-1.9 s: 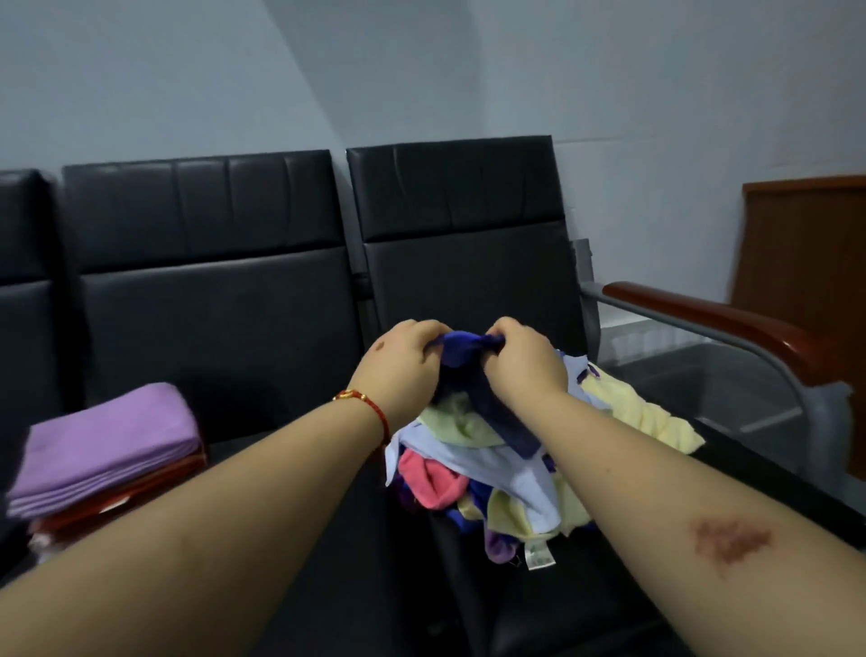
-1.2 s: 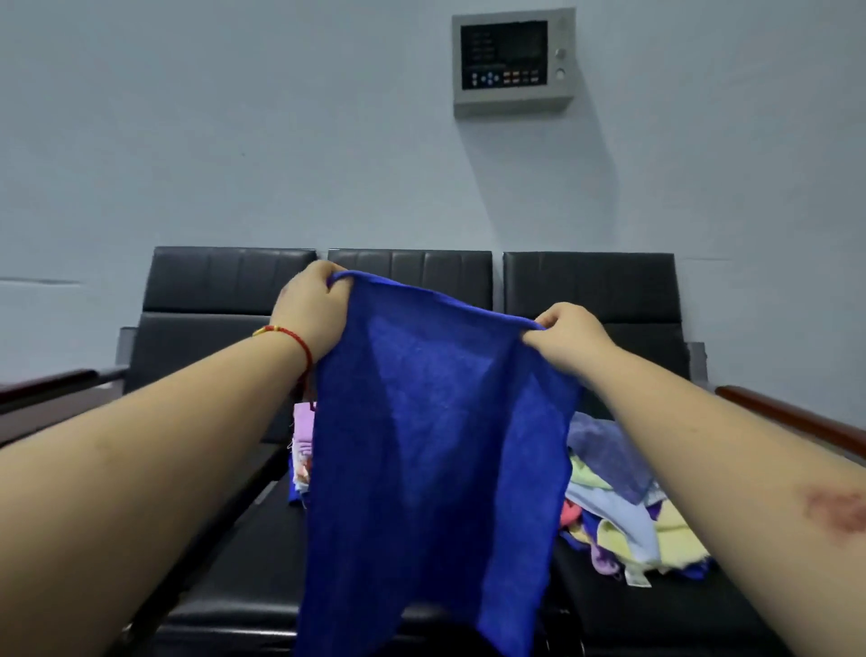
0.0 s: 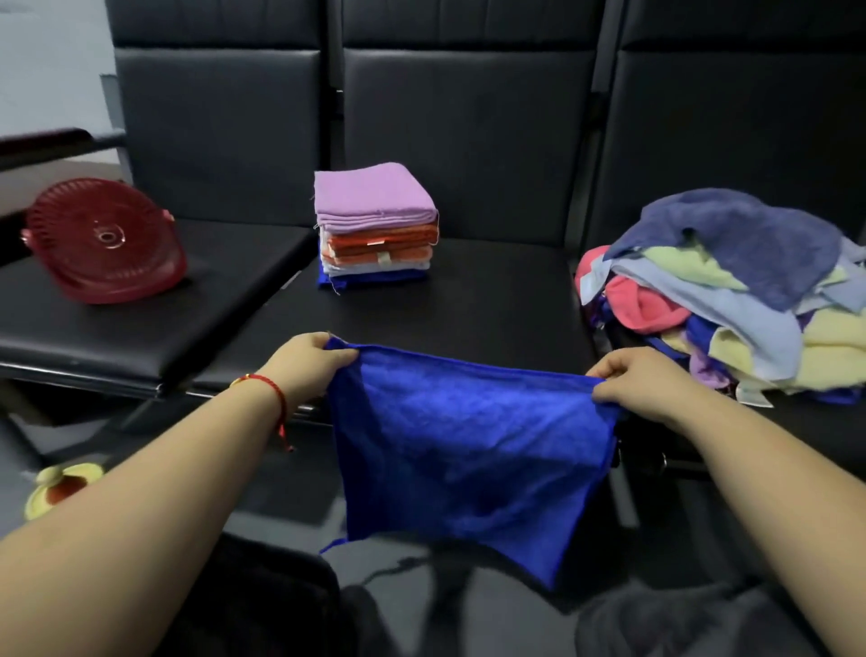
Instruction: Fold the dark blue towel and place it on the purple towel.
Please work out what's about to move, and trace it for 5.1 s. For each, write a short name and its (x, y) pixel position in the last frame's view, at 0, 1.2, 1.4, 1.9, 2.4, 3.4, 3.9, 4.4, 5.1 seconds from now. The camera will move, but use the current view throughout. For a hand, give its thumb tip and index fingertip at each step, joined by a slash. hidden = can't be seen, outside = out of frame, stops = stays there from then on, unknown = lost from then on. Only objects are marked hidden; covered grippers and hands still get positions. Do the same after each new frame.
dark blue towel: (467, 447) (467, 410) (460, 376) (457, 322) (473, 340) (479, 346) (479, 347) (479, 367) (412, 365)
left hand: (354, 353)/(355, 358) (337, 304)/(358, 299) (344, 283)/(367, 277) (345, 237)/(361, 245) (371, 363)/(375, 341) (377, 391)/(372, 392) (364, 372)/(345, 394) (380, 386)/(367, 406) (363, 373)/(368, 385)
right hand: (600, 401)/(586, 393) (573, 320)/(552, 334) (559, 281)/(540, 289) (537, 263)/(538, 255) (580, 336)/(583, 327) (604, 362)/(604, 342) (596, 367)/(598, 367) (594, 329)/(604, 324) (388, 380)/(386, 376)

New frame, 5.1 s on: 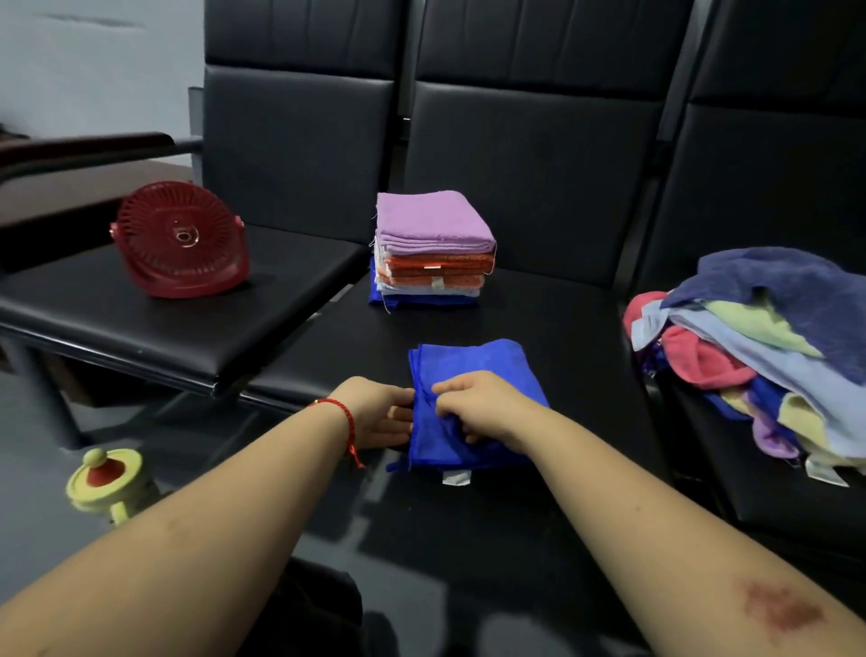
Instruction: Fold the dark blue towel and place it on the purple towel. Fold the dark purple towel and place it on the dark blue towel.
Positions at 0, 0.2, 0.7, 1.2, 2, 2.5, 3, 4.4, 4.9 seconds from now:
dark blue towel: (474, 396) (476, 396) (480, 404) (489, 399) (438, 204) (431, 221) stops
dark purple towel: (792, 295) (792, 295) (792, 295) (792, 295) (792, 295) (792, 295) (792, 295) (781, 267) (676, 260)
left hand: (416, 397)/(421, 410) (419, 393)/(421, 408) (433, 390)/(434, 358) (433, 377)/(445, 339) (400, 187)/(404, 155) (399, 219)/(394, 201) (509, 240)/(495, 203) (834, 259)/(819, 268) (568, 166)/(567, 182)
right hand: (442, 407)/(437, 401) (440, 399)/(434, 405) (532, 398)/(550, 404) (549, 387)/(527, 356) (474, 191)/(472, 170) (456, 216)/(468, 197) (583, 269)/(596, 224) outside outside

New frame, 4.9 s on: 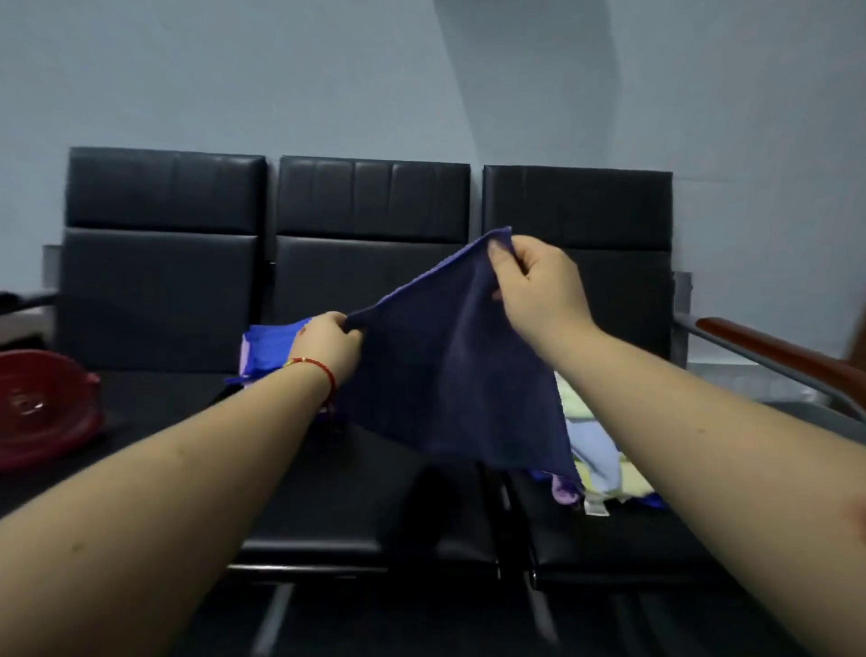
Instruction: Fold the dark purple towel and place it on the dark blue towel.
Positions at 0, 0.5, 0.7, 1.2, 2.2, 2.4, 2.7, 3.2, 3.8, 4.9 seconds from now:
dark purple towel: (460, 373) (389, 589) (415, 586) (409, 581) (382, 491) (378, 487) (371, 490) (367, 495) (363, 492) (374, 522)
left hand: (356, 326)/(360, 335) (289, 517)/(291, 517) (294, 538)/(298, 537) (297, 499)/(288, 512) (282, 461)/(286, 468) (269, 480)/(278, 457) (256, 510)/(270, 483) (257, 494)/(238, 468) (342, 480)/(314, 460) (262, 531)/(257, 542)
right hand: (496, 233)/(492, 276) (478, 429)/(496, 457) (482, 474)/(491, 497) (495, 481)/(495, 493) (450, 461)/(448, 458) (453, 470)/(453, 460) (457, 500)/(449, 492) (457, 498)/(464, 485) (390, 483)/(408, 457) (474, 512)/(475, 516)

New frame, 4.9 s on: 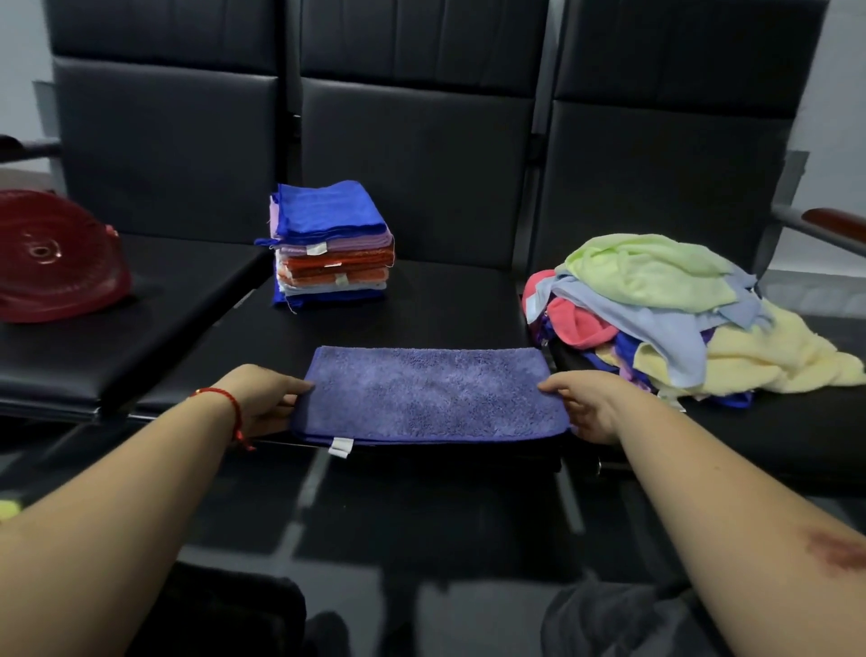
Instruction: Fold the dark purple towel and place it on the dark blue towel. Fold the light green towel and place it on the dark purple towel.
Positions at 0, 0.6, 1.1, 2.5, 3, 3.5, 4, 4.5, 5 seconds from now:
dark purple towel: (430, 394) (379, 394) (365, 395) (368, 363) (339, 208) (328, 215) (329, 204) stops
left hand: (314, 393)/(311, 403) (301, 396)/(307, 404) (309, 378)/(304, 403) (329, 351)/(332, 328) (316, 213)/(299, 184) (303, 225)/(298, 205) (394, 227)/(405, 202) (613, 293)/(635, 274) (637, 320)/(640, 294)
right hand: (538, 394)/(541, 397) (390, 326)/(389, 325) (302, 387)/(316, 370) (406, 362)/(393, 334) (369, 208)/(359, 178) (364, 215)/(351, 195) (452, 250)/(465, 237) (674, 294)/(685, 271) (672, 278)/(683, 277)

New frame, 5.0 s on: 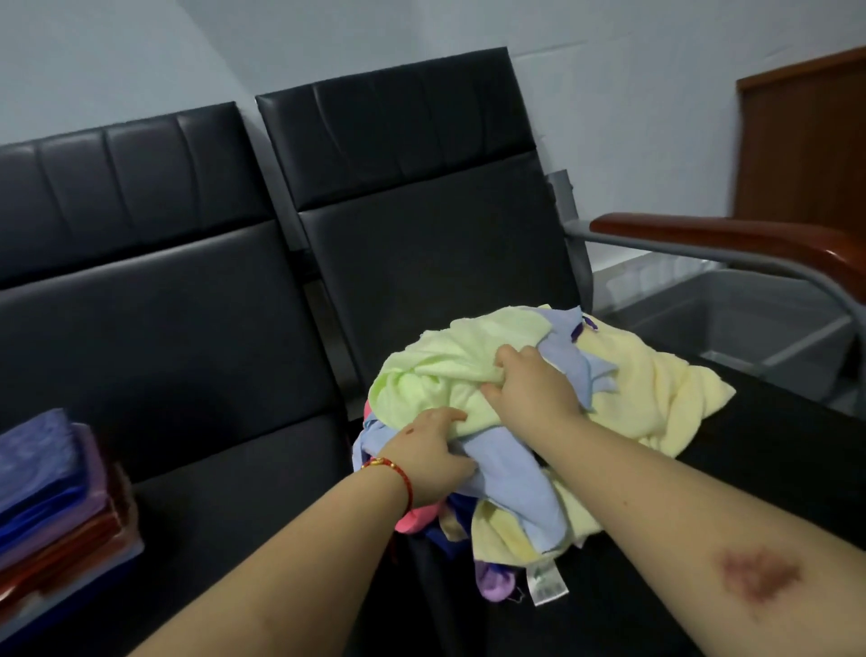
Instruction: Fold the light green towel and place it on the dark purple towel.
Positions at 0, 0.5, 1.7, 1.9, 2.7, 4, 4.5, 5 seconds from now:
light green towel: (453, 366) (431, 378) outside outside outside outside outside outside
left hand: (467, 457)/(463, 409) (401, 402)/(397, 381) outside outside outside outside outside outside
right hand: (485, 378)/(498, 367) (383, 376)/(409, 387) outside outside outside outside outside outside

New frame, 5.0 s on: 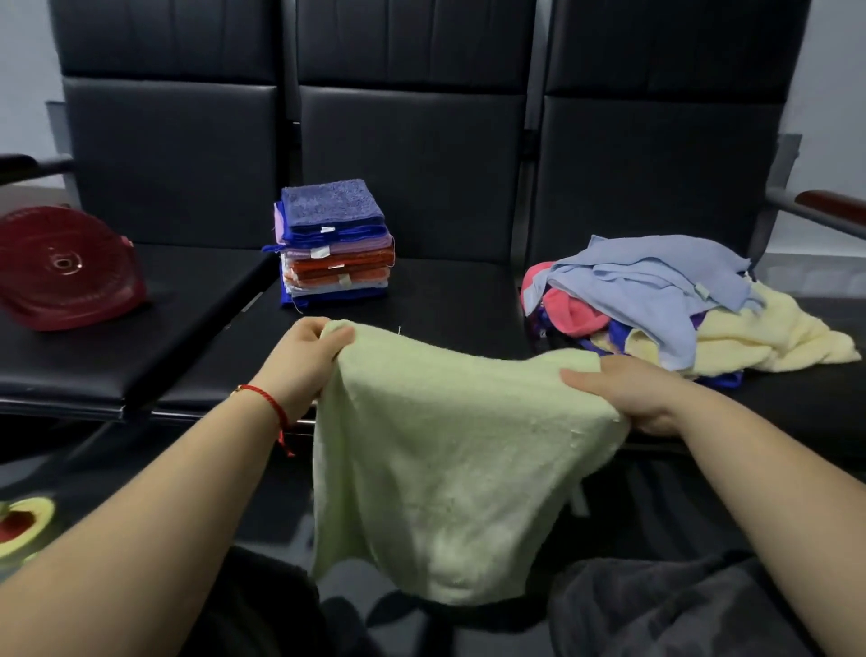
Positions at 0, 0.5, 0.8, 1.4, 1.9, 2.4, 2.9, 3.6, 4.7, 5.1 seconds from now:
light green towel: (453, 454) (429, 466) (440, 482) (435, 487) (424, 425) (406, 385) (416, 368) (413, 373) stops
left hand: (353, 320)/(352, 330) (281, 327)/(304, 321) (305, 400)/(311, 361) (279, 403)/(270, 425) (323, 370)/(324, 371) (370, 327)/(349, 316) (373, 310)/(354, 323) (268, 401)/(261, 408) (268, 451)/(279, 454) (277, 427)/(285, 437)
right hand: (555, 373)/(552, 383) (581, 407)/(559, 401) (560, 460)/(539, 418) (580, 395)/(586, 414) (522, 365)/(529, 338) (443, 325)/(481, 292) (448, 308)/(459, 324) (506, 412)/(536, 379) (546, 420)/(554, 424) (546, 423)/(547, 435)

